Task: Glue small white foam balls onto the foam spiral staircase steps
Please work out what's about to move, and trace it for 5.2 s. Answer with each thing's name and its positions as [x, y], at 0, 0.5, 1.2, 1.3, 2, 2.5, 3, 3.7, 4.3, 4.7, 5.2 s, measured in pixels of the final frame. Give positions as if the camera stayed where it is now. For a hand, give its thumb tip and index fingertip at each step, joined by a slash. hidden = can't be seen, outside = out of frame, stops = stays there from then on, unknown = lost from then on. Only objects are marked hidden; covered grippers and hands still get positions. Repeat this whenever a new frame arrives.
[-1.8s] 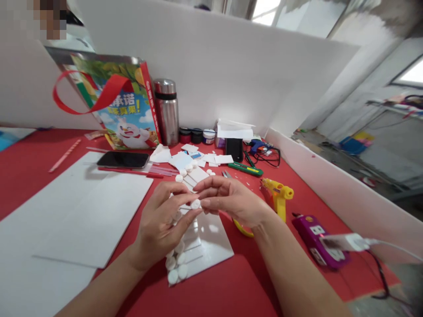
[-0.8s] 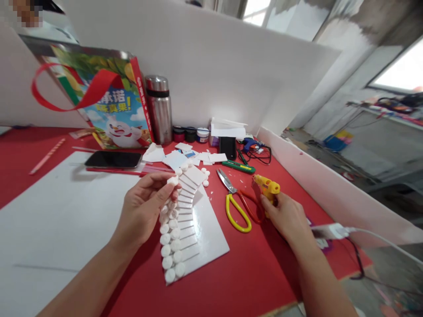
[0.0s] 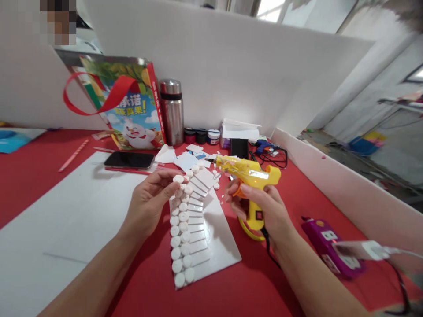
yellow hot glue gun: [252, 177] [234, 192] [236, 197] [235, 197] [229, 198] stops
small round white foam piece: [178, 180] [187, 184] [188, 186] stops
left hand: [179, 182]/[178, 175] [186, 187]/[185, 181] [187, 189]/[186, 182] stops
right hand: [242, 187]/[234, 195] [229, 205]/[233, 220] [226, 209]/[230, 225] [226, 209]/[232, 227] [225, 209]/[219, 215] [224, 207]/[231, 222] [224, 208]/[237, 230] [223, 208]/[237, 229] [225, 206]/[224, 217] [224, 208]/[240, 228] [224, 209]/[236, 228]

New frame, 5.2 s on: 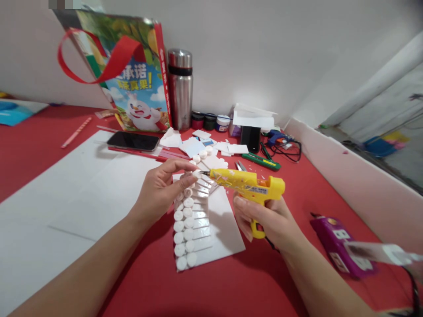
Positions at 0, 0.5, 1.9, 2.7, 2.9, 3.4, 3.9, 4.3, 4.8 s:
yellow hot glue gun: [252, 187] [251, 187] [252, 188] [251, 186] [252, 186] [253, 189] [252, 186] [289, 177] [300, 190]
small round white foam piece: [197, 173] [195, 171] [195, 171] [196, 172] [196, 172] [196, 172] [195, 171] [191, 168] [190, 168]
left hand: [196, 177]/[195, 170] [194, 175]/[192, 168] [194, 176]/[193, 168] [195, 176]/[194, 168] [195, 176]/[194, 168] [195, 176]/[194, 168] [194, 174]/[192, 168] [190, 171]/[189, 164] [189, 171]/[187, 163]
right hand: [234, 199]/[246, 220] [235, 200]/[239, 216] [231, 199]/[239, 216] [233, 197]/[232, 207] [232, 196]/[239, 214] [232, 200]/[244, 220] [233, 197]/[244, 217] [268, 181]/[270, 197] [281, 189]/[288, 205]

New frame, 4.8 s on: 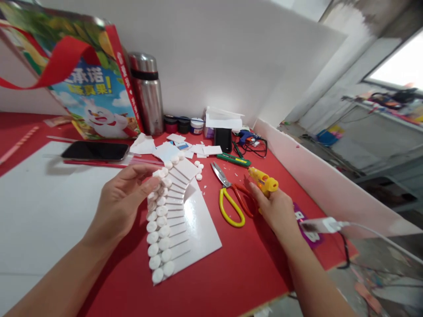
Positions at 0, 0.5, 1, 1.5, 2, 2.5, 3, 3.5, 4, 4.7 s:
yellow hot glue gun: [264, 182] [247, 180] [259, 183] stops
small round white foam piece: [159, 175] [161, 178] [165, 179] [168, 183] [162, 176] [178, 165] [165, 171] stops
scissors with yellow and red handles: [227, 186] [218, 182] stops
left hand: [158, 178]/[156, 170] [160, 179]/[157, 171] [165, 185]/[168, 176] [168, 189]/[169, 182] [160, 183]/[162, 177] [151, 174]/[155, 165] [158, 172]/[163, 165] [159, 173]/[164, 166] [160, 173]/[163, 166] [160, 174]/[164, 169]
right hand: [250, 183]/[257, 196] [240, 182]/[243, 187] [261, 203]/[271, 198] [174, 191]/[171, 189] [168, 181]/[168, 183] [180, 172]/[180, 170] [171, 174]/[170, 172] [168, 172]/[168, 174] [175, 171]/[168, 164] [168, 173]/[168, 174]

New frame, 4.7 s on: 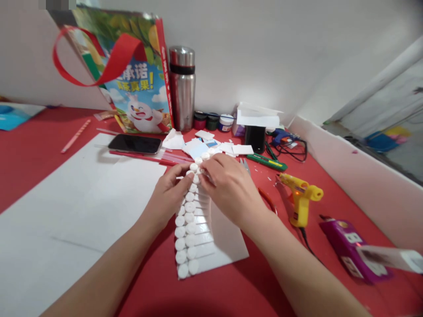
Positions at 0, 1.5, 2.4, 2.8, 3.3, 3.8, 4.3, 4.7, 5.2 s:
long translucent glue stick: hidden hidden hidden hidden hidden [179, 162] [175, 160] [179, 156] [276, 139]
left hand: [197, 173]/[197, 168] [194, 164]/[197, 166] [210, 165]/[203, 165] [212, 166]/[206, 168] [196, 158]/[194, 159] [171, 147]/[174, 153] [164, 148]/[169, 152] [187, 118]/[187, 120] [318, 218]/[336, 221]
right hand: [203, 172]/[203, 174] [240, 160]/[232, 156] [225, 162]/[218, 161] [227, 161]/[218, 160] [233, 155]/[224, 156] [240, 153]/[232, 150] [242, 152]/[234, 149] [243, 150]/[233, 150] [299, 106]/[249, 134]

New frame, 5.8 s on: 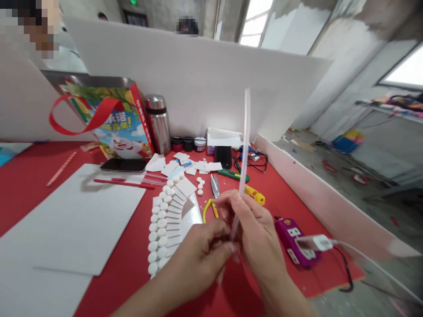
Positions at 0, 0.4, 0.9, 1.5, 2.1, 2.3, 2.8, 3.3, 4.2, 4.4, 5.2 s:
yellow hot glue gun: [255, 195] [255, 195] [255, 195] [259, 199] [208, 207] [192, 202] [195, 203] [196, 206] [201, 207] [202, 210] [205, 217]
long translucent glue stick: [243, 176] [192, 173] [292, 171] [282, 177] [260, 165] [329, 229] [296, 250] [293, 253] [300, 248] [300, 241] [299, 244]
left hand: [242, 247]/[233, 252] [204, 224]/[204, 223] [236, 258]/[236, 260] [233, 229]/[236, 230] [212, 215]/[217, 207] [194, 210]/[202, 208] [194, 211]/[203, 212] [199, 217]/[205, 215] [206, 221]/[210, 217] [208, 224]/[211, 219] [217, 238]/[214, 225]
right hand: [234, 194]/[217, 206] [238, 203]/[236, 209] [263, 213]/[255, 221] [254, 211]/[263, 225] [217, 225]/[222, 241] [260, 222]/[237, 222] [261, 225]/[244, 219] [254, 226]/[237, 215] [251, 223]/[239, 220] [248, 222]/[245, 215] [240, 221]/[234, 232]

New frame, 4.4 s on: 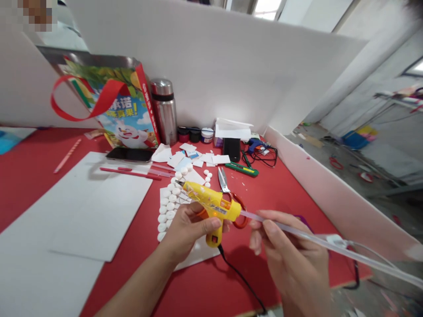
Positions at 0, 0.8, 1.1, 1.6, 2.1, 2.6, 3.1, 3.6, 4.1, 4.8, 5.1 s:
yellow hot glue gun: [215, 206] [218, 213] [216, 209] [215, 209] [215, 210] [214, 210] [220, 214] [235, 221] [254, 179] [251, 167] [251, 167]
long translucent glue stick: [327, 246] [321, 247] [318, 250] [318, 244] [323, 246] [324, 239] [325, 265] [324, 281] [351, 252] [331, 223] [329, 225]
left hand: [222, 221]/[223, 215] [232, 236]/[226, 221] [226, 229]/[226, 219] [227, 229]/[225, 217] [227, 230]/[225, 220] [226, 231]/[226, 220] [230, 238]/[233, 231] [234, 222]/[237, 242] [198, 199]/[187, 168] [195, 184]/[183, 153] [206, 172]/[210, 170]
right hand: [267, 222]/[264, 214] [256, 220]/[250, 230] [265, 224]/[269, 218] [260, 219]/[261, 229] [261, 223]/[260, 227] [256, 226]/[255, 225] [230, 246]/[225, 219] [230, 229]/[219, 227] [242, 175]/[237, 181] [241, 165]/[235, 172] [240, 167]/[234, 173]

